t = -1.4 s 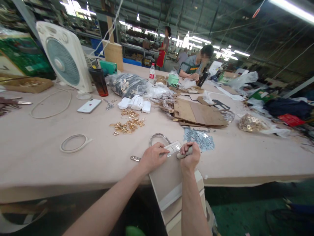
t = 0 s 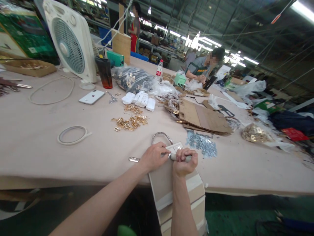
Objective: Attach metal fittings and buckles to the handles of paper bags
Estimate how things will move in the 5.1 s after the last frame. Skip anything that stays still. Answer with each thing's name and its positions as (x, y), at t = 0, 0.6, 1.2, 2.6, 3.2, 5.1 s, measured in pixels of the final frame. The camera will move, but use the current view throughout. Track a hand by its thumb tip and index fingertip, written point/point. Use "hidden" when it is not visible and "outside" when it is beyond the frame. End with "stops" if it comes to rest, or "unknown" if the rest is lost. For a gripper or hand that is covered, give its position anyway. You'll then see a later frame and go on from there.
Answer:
tape-wrapped cylindrical hand tool: (180, 157) (174, 152) (171, 148) (175, 151) (178, 159) (167, 153)
left hand: (168, 155)/(172, 153) (169, 157)/(171, 154) (170, 160)/(170, 153) (171, 163)/(172, 151) (170, 163)/(172, 152) (168, 162)/(168, 157)
right hand: (197, 154)/(187, 157) (179, 142)/(173, 148) (175, 131)/(172, 139) (184, 141)/(179, 150) (189, 151)/(183, 159) (172, 142)/(169, 152)

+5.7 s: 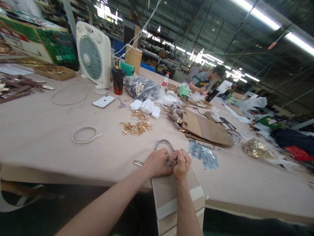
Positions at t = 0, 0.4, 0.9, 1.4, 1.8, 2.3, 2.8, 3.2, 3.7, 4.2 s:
beige bag panel with handle: (174, 191) (174, 190) (175, 194) (177, 202) (176, 199) (178, 196) stops
tape-wrapped cylindrical hand tool: (173, 162) (171, 161) (186, 171) (187, 171) (180, 173) (165, 174) (159, 168) (157, 166) (157, 162) hidden
left hand: (173, 168)/(171, 162) (172, 168)/(170, 163) (173, 160)/(175, 153) (158, 166)/(162, 158) (157, 167)/(161, 160) (157, 165)/(161, 159) (155, 166)/(161, 165) (157, 174)/(159, 165) (159, 176)/(158, 162) (159, 175)/(157, 166)
right hand: (180, 151)/(177, 161) (177, 151)/(175, 162) (203, 164)/(196, 169) (202, 162)/(195, 166) (194, 161)/(188, 165) (179, 167)/(172, 173) (167, 158)/(161, 165) (168, 152)/(163, 159) (165, 142)/(162, 149) unknown

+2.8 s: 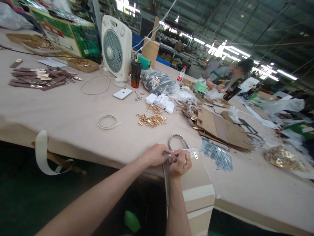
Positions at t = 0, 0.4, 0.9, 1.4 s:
left hand: (169, 158)/(174, 158) (170, 166)/(172, 158) stops
right hand: (183, 152)/(176, 157) (184, 146)/(178, 152) (182, 136)/(177, 143) unknown

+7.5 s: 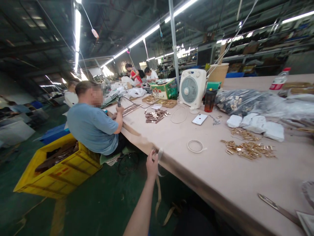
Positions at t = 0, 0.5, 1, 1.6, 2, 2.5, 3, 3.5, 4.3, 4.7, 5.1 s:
beige bag panel with handle: (307, 225) (307, 225) outside outside outside outside outside outside outside outside outside
thin roll of clear tape: (158, 167) (164, 175) (189, 192) (240, 230) (239, 227) (239, 228) (236, 226) (236, 225) (247, 231) stops
left hand: (156, 156)/(154, 151) (165, 155)/(165, 157) unknown

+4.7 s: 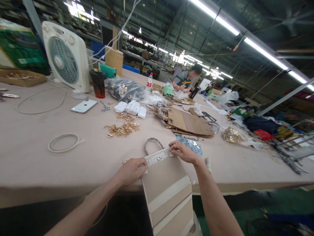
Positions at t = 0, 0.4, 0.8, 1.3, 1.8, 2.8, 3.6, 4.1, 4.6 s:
thin roll of clear tape: (98, 211) (98, 210) (100, 209) (98, 213) (90, 217) (91, 216) (96, 211) (96, 209) (98, 207)
left hand: (146, 168)/(146, 171) (146, 167)/(146, 171) (147, 167)/(146, 170) (147, 168)/(148, 169) (139, 176)/(147, 151) (141, 170)/(140, 174) (142, 169)/(142, 172) stops
right hand: (172, 151)/(171, 153) (169, 152)/(169, 153) (169, 154)/(167, 150) (168, 148)/(167, 148) (144, 169)/(140, 165) (142, 169)/(140, 171) (160, 157)/(159, 160) (159, 157)/(159, 159) (158, 159)/(156, 149)

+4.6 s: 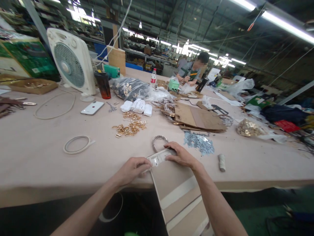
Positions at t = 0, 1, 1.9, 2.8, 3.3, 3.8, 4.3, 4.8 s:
beige bag panel with handle: (176, 187) (175, 195) (175, 194) (175, 193) (174, 191) stops
thin roll of clear tape: (111, 206) (107, 211) (103, 214) (104, 214) (105, 212) stops
left hand: (151, 166)/(152, 169) (145, 176)/(148, 153) (141, 175)/(143, 174) (143, 173)/(144, 177) (144, 173)/(144, 177) (143, 168)/(143, 171) stops
right hand: (167, 158)/(164, 148) (171, 153)/(169, 150) (145, 172)/(140, 171) (147, 171)/(144, 174) (148, 175)/(144, 175) (160, 166)/(159, 165) (160, 163)/(158, 165) (155, 161)/(155, 165)

